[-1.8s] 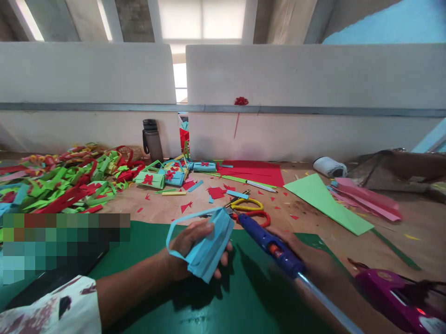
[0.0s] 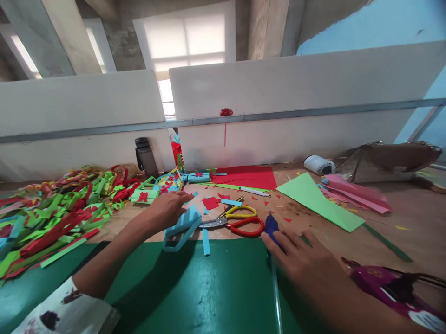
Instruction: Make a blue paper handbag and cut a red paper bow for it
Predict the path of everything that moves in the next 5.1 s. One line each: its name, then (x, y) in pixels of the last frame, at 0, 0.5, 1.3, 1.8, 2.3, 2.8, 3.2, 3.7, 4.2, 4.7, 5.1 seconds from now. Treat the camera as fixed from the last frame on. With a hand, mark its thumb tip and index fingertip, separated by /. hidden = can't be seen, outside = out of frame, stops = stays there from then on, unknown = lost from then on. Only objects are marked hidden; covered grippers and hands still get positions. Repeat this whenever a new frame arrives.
blue hot glue gun: (272, 229) (277, 239) stops
small red paper piece: (211, 202) (215, 202) (230, 191) (239, 246) (233, 311) (232, 300) (228, 304) (226, 304) (224, 303) (223, 305) (224, 301)
left hand: (186, 210)/(195, 198) (210, 206)/(211, 200) (226, 192)/(224, 198) (233, 256)/(228, 258) (217, 305)/(227, 308) (218, 319)/(231, 312) (222, 321)/outside (222, 315)/(224, 327) outside/(223, 306) outside/(226, 319) outside/(224, 294)
right hand: (290, 250)/(264, 237) (279, 274)/(257, 258) (272, 268)/(258, 255) (265, 270)/(255, 259) (251, 306)/(249, 320) (247, 302)/(250, 323) (241, 310)/(247, 333) (233, 308)/(242, 329) (232, 293)/(242, 311) (231, 291)/(241, 310) (235, 296)/(237, 313)

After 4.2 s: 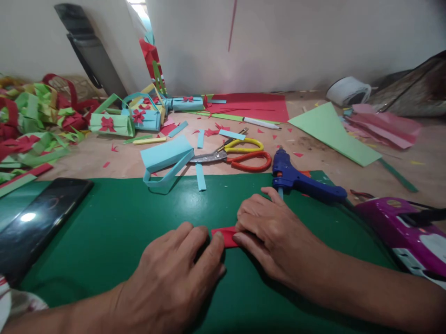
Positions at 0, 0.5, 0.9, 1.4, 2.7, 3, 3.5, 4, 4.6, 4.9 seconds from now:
left hand: (223, 265)/(226, 240) (242, 307)/(228, 248) (227, 269)/(230, 232) (220, 255)/(228, 251) (216, 246)/(214, 245) (211, 246)/(217, 231) (226, 267)/(228, 229) (211, 255)/(222, 242) (211, 250)/(216, 255) (216, 244)/(212, 247)
right hand: (236, 227)/(246, 241) (235, 225)/(244, 240) (241, 231)/(241, 244) (253, 255)/(233, 253) (234, 223)/(244, 242) (236, 221)/(242, 237) (239, 222)/(243, 238) (241, 224)/(243, 239) (235, 239)/(240, 253) (232, 227)/(243, 246)

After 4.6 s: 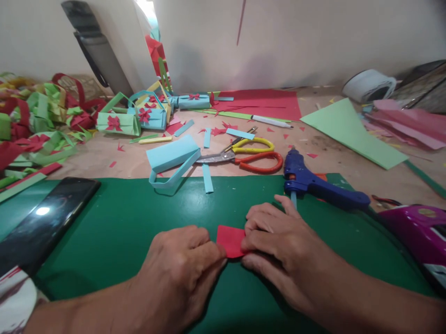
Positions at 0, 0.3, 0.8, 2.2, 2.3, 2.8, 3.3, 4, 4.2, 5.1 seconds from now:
small red paper piece: (231, 241) (230, 238) (231, 236) (231, 237) (232, 237) (243, 238) (240, 240) (238, 239) (236, 239) (237, 236)
left hand: (219, 257)/(224, 262) (224, 252)/(221, 255) (248, 313)/(239, 265) (246, 298)/(237, 253) (247, 297)/(238, 248) (246, 300)/(241, 246) (251, 295)/(242, 260) (249, 298)/(239, 254) (241, 295)/(233, 253) (236, 257)/(225, 251)
right hand: (244, 247)/(250, 263) (241, 234)/(253, 254) (243, 230)/(250, 249) (244, 231)/(251, 249) (244, 230)/(252, 249) (258, 231)/(265, 248) (260, 228)/(264, 244) (259, 264)/(238, 245) (263, 267)/(246, 251) (266, 250)/(261, 259)

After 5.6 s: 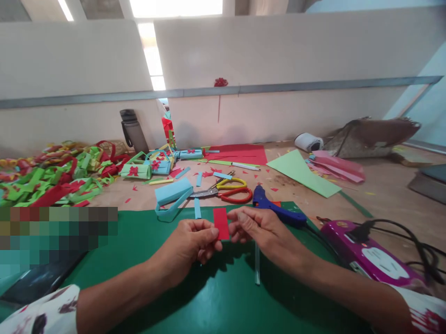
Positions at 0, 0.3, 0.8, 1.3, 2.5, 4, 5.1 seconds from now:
small red paper piece: (221, 224) (236, 228) (233, 239) (227, 231) (233, 235) (231, 240) (232, 234)
left hand: (222, 227)/(217, 238) (233, 233)/(229, 249) (233, 229)/(222, 247) (228, 223)/(220, 237) (233, 242)/(231, 261) (223, 244)/(222, 258) (229, 231)/(224, 240)
right hand: (236, 210)/(228, 223) (227, 229)/(235, 242) (229, 234)/(233, 252) (236, 219)/(237, 231) (233, 231)/(241, 242) (231, 231)/(231, 226) (232, 232)/(235, 242)

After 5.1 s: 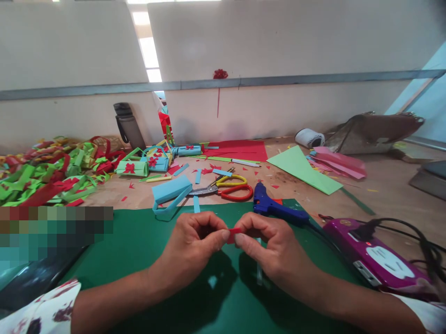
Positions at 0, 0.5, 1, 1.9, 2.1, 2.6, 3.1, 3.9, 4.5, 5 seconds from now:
small red paper piece: (234, 235) (234, 229) (234, 245) (234, 246) (234, 241) (234, 236) (233, 234) (218, 209) (203, 192) (198, 185)
scissors with yellow and orange handles: (221, 189) (221, 189) (221, 189) (221, 189) (221, 189) (221, 189) (221, 189) (221, 189) (231, 171) (259, 167)
left hand: (231, 232)/(226, 241) (234, 235)/(226, 250) (233, 241)/(229, 253) (235, 236)/(226, 257) (232, 235)/(227, 252) (230, 226)/(227, 246) (232, 229)/(229, 246) (219, 210)/(214, 217) (206, 192)/(198, 196) (201, 184)/(193, 191)
right hand: (235, 233)/(237, 244) (234, 231)/(239, 241) (236, 237)/(239, 248) (239, 235)/(242, 248) (237, 231)/(241, 243) (240, 216)/(235, 250) (234, 230)/(240, 245) (225, 204)/(228, 216) (217, 193)/(214, 185) (258, 181)/(251, 160)

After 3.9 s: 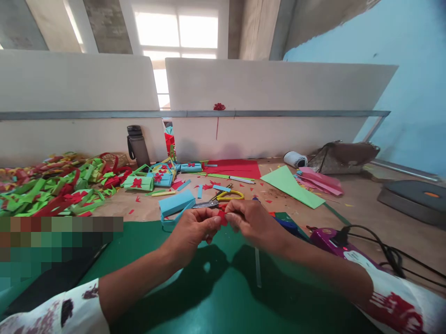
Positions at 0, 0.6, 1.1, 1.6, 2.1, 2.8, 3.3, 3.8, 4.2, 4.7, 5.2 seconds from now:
small red paper piece: (222, 217) (211, 202) (207, 197) (211, 187) (222, 188) stops
scissors with yellow and orange handles: (220, 199) (231, 186) (253, 183) (246, 206) (246, 211) stops
left hand: (224, 217)/(220, 223) (214, 202)/(207, 206) (210, 195)/(203, 201) (213, 188)/(208, 191) (224, 187)/(221, 190) (224, 187)/(223, 190) (224, 186)/(221, 190) (225, 187)/(221, 189) (225, 188)/(219, 192) stops
right hand: (228, 213)/(231, 223) (219, 206)/(215, 199) (254, 194)/(247, 178) (259, 220)/(233, 214) (251, 226)/(236, 221) (245, 222)/(239, 220) (246, 222)/(236, 218) (249, 219)/(238, 218) stops

